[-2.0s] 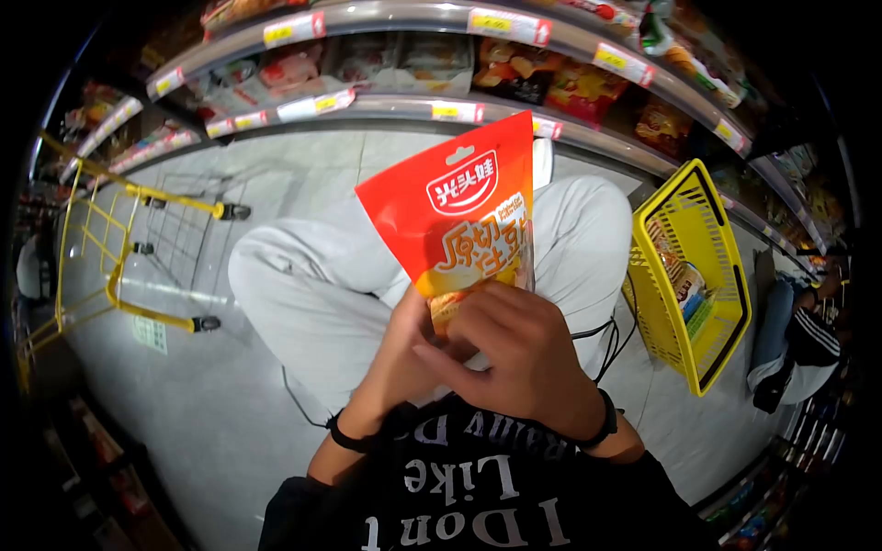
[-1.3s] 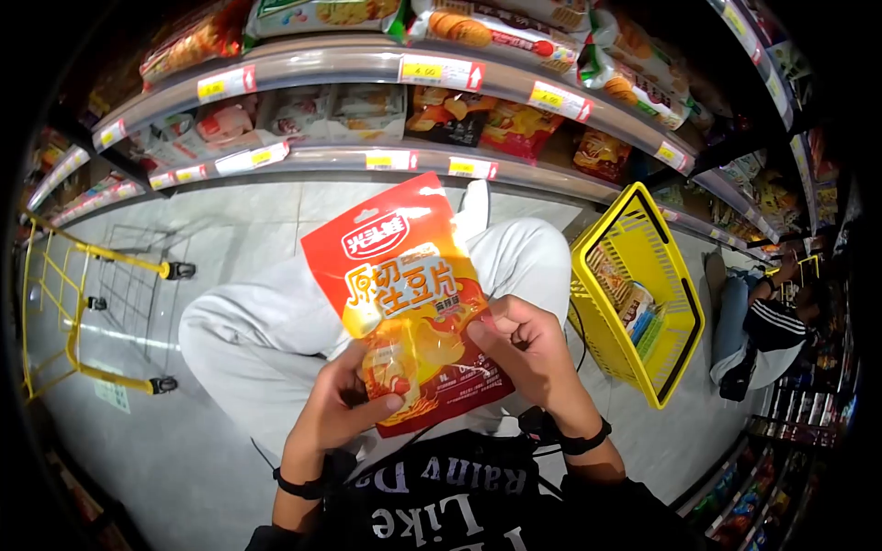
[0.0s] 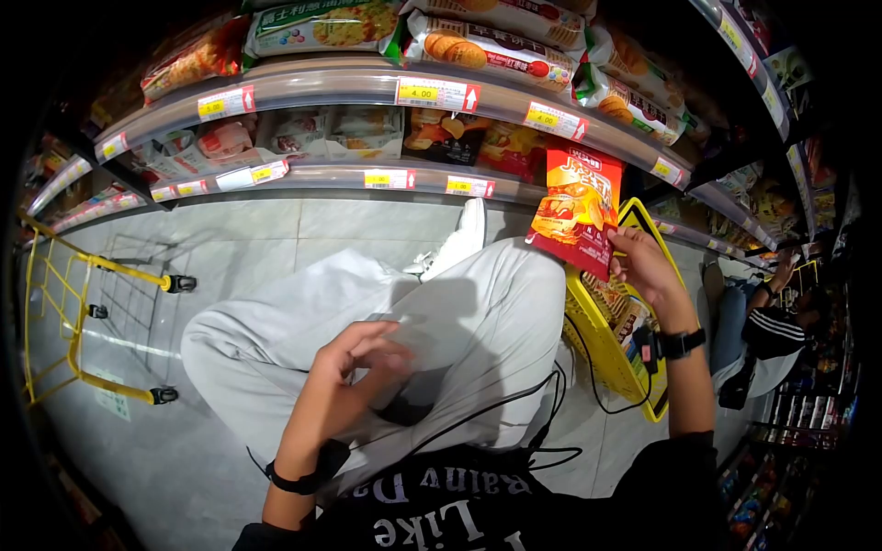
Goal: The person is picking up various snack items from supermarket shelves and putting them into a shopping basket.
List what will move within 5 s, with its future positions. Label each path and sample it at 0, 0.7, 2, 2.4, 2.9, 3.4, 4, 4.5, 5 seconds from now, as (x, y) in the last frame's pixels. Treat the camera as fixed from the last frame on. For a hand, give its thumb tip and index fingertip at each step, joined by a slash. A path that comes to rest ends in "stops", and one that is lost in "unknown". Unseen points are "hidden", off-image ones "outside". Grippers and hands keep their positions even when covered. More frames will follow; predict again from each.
red potato chip bag: (576, 209) (581, 168) stops
green mung bean cake pack: (647, 348) (647, 348) (656, 363) (684, 305) (300, 372) (285, 402) (290, 410) (293, 404) (285, 411)
left hand: (390, 364)/(399, 324) (355, 350)/(357, 329) (369, 376)/(370, 355) (392, 389)/(396, 356) (402, 425)/(365, 352) (324, 416)/(337, 367) (324, 420)/(345, 378) (322, 408)/(347, 382) (299, 430)/(348, 356)
right hand: (610, 227)/(609, 235) (606, 157)/(606, 149) (648, 339)/(652, 348) (662, 310)/(682, 306) (348, 411)/(345, 343) (398, 420)/(409, 406) (386, 445)/(375, 422) (388, 434)/(382, 408) (371, 475)/(380, 433)

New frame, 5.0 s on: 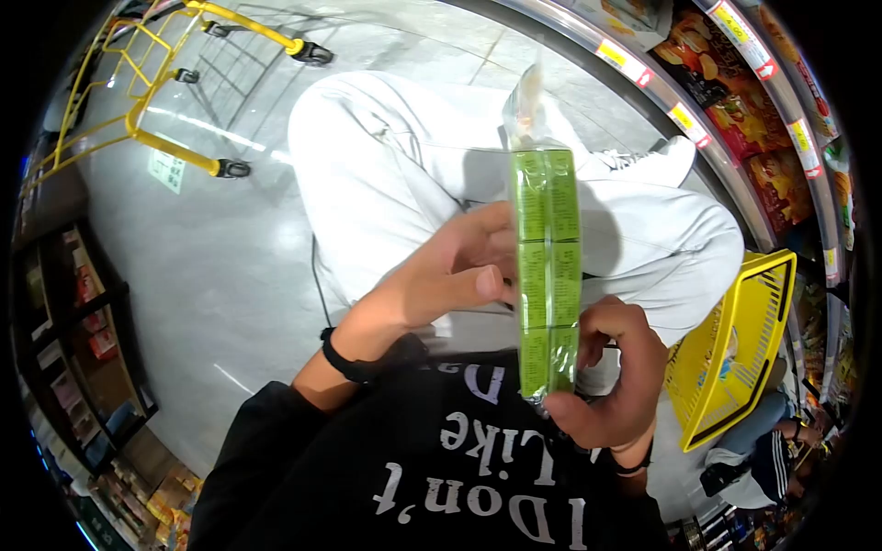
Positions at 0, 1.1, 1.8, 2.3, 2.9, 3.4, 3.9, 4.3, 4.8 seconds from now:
green mung bean cake pack: (546, 248) (469, 249) (522, 214) (596, 207) (670, 220) (805, 356) (810, 309) hidden hidden
left hand: (499, 281)/(550, 209) (470, 299)/(533, 203) (518, 263)/(509, 189) (540, 321)/(562, 245) (587, 368)/(617, 316) (580, 321)/(619, 276) (620, 309)/(641, 262) (625, 249)/(629, 211) (636, 245)/(635, 215)
right hand: (531, 380)/(579, 332) (505, 398)/(551, 333) (532, 321)/(568, 279) (633, 320)/(623, 279) (622, 334)/(689, 240) (793, 382)/(801, 369) (808, 303)/(801, 319) (802, 284)/(807, 281) (800, 274)/(803, 276)

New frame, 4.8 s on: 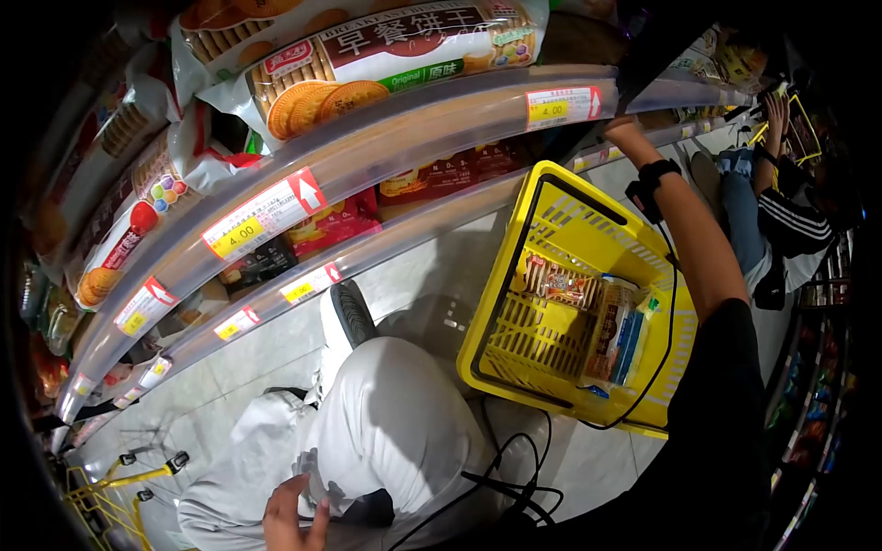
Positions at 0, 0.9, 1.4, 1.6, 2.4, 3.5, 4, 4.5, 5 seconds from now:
blue and yellow mung bean cake pack: (628, 344) (628, 344) (628, 344) (628, 344) (628, 344) (589, 430) outside outside outside
left hand: (326, 504)/(310, 483) (313, 513)/(296, 491) (320, 505)/(303, 484) (328, 503)/(311, 482) outside/(293, 532) outside outside outside outside
right hand: (599, 113)/(606, 104) (601, 91)/(612, 83) (612, 117)/(617, 115) (621, 120)/(614, 114) (632, 333)/(649, 321) (616, 470)/(646, 426) outside outside outside

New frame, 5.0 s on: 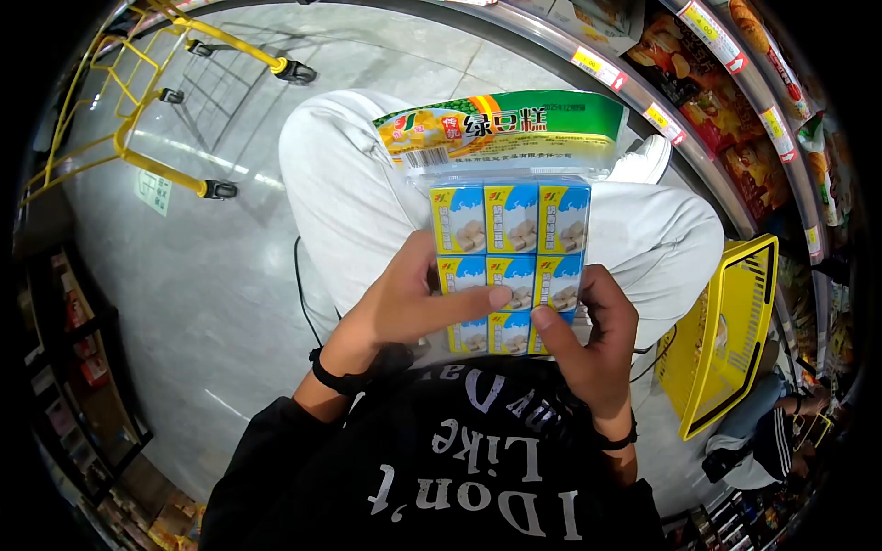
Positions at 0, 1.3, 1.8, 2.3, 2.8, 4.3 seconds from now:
blue and yellow mung bean cake pack: (510, 241) (526, 256) (525, 258) (529, 265) (531, 265) (558, 230)
left hand: (502, 292)/(516, 242) (505, 305)/(525, 271) (507, 313)/(528, 280) (508, 320)/(530, 285) (508, 317)/(529, 283) (515, 274)/(511, 240)
right hand: (534, 309)/(550, 290) (556, 302)/(545, 291) (562, 301)/(543, 289) (553, 309)/(537, 284) (551, 307)/(539, 267) (561, 282)/(567, 245)

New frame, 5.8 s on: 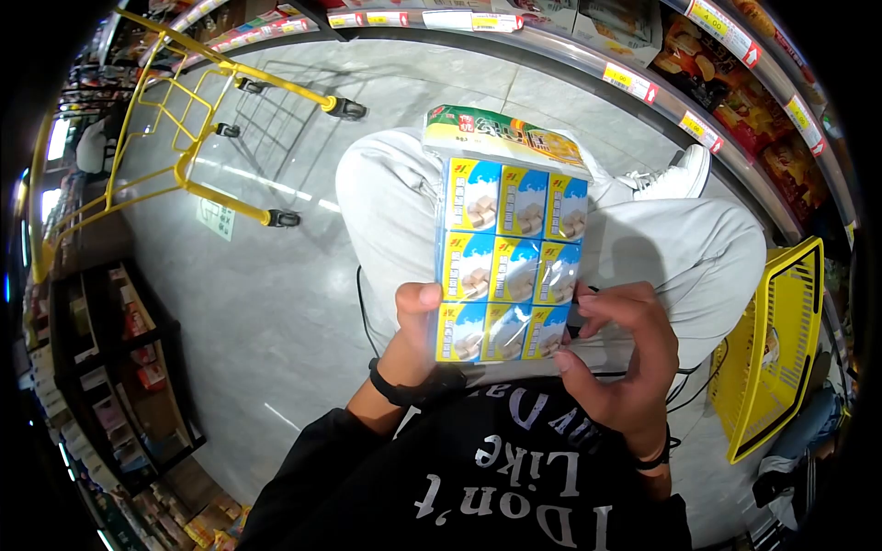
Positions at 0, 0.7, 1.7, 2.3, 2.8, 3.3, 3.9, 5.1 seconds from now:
blue and yellow mung bean cake pack: (511, 241) (511, 249) (523, 252) (542, 262) (550, 266) (559, 268) (564, 270) (633, 253)
left hand: (386, 287)/(500, 229) (372, 295)/(497, 231) (540, 333)/(539, 237) (553, 336)/(551, 234) (555, 336)/(549, 226) (552, 339)/(546, 224) (553, 342)/(552, 222) (545, 305)/(561, 259)
right hand: (561, 350)/(586, 303) (565, 340)/(586, 300) (551, 369)/(576, 261) (560, 353)/(586, 253) (562, 342)/(583, 249) (561, 338)/(578, 250) (560, 338)/(576, 254) (665, 303)/(636, 272)

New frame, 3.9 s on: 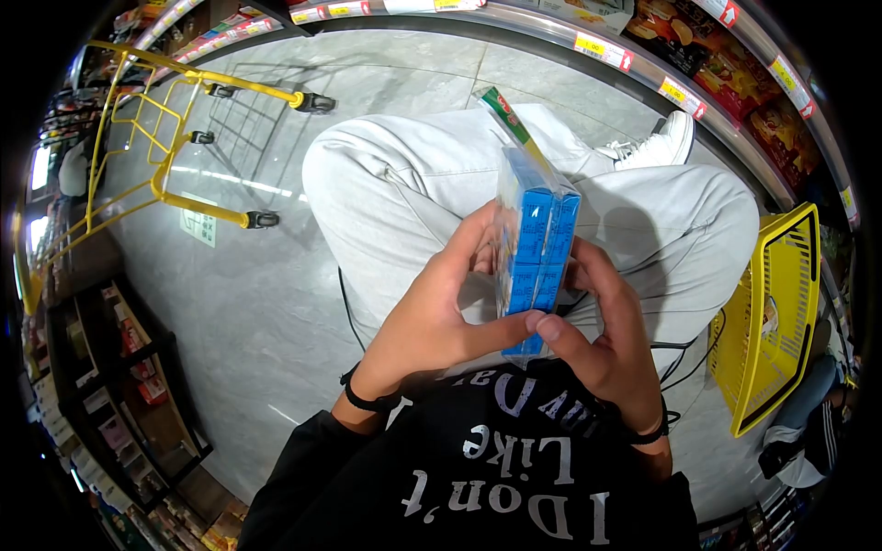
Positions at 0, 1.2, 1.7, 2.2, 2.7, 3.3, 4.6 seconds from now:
blue and yellow mung bean cake pack: (536, 248) (613, 225) (613, 231) (610, 234) (608, 235) (609, 235) (851, 323)
left hand: (531, 326)/(520, 197) (520, 287)/(533, 236) (519, 300)/(522, 292) (513, 301)/(518, 294) (513, 304)/(517, 298) (503, 290)/(505, 280) (601, 307)/(611, 268)
right hand: (534, 322)/(550, 230) (652, 277)/(619, 245) (654, 284)/(618, 246) (651, 292)/(613, 250) stops

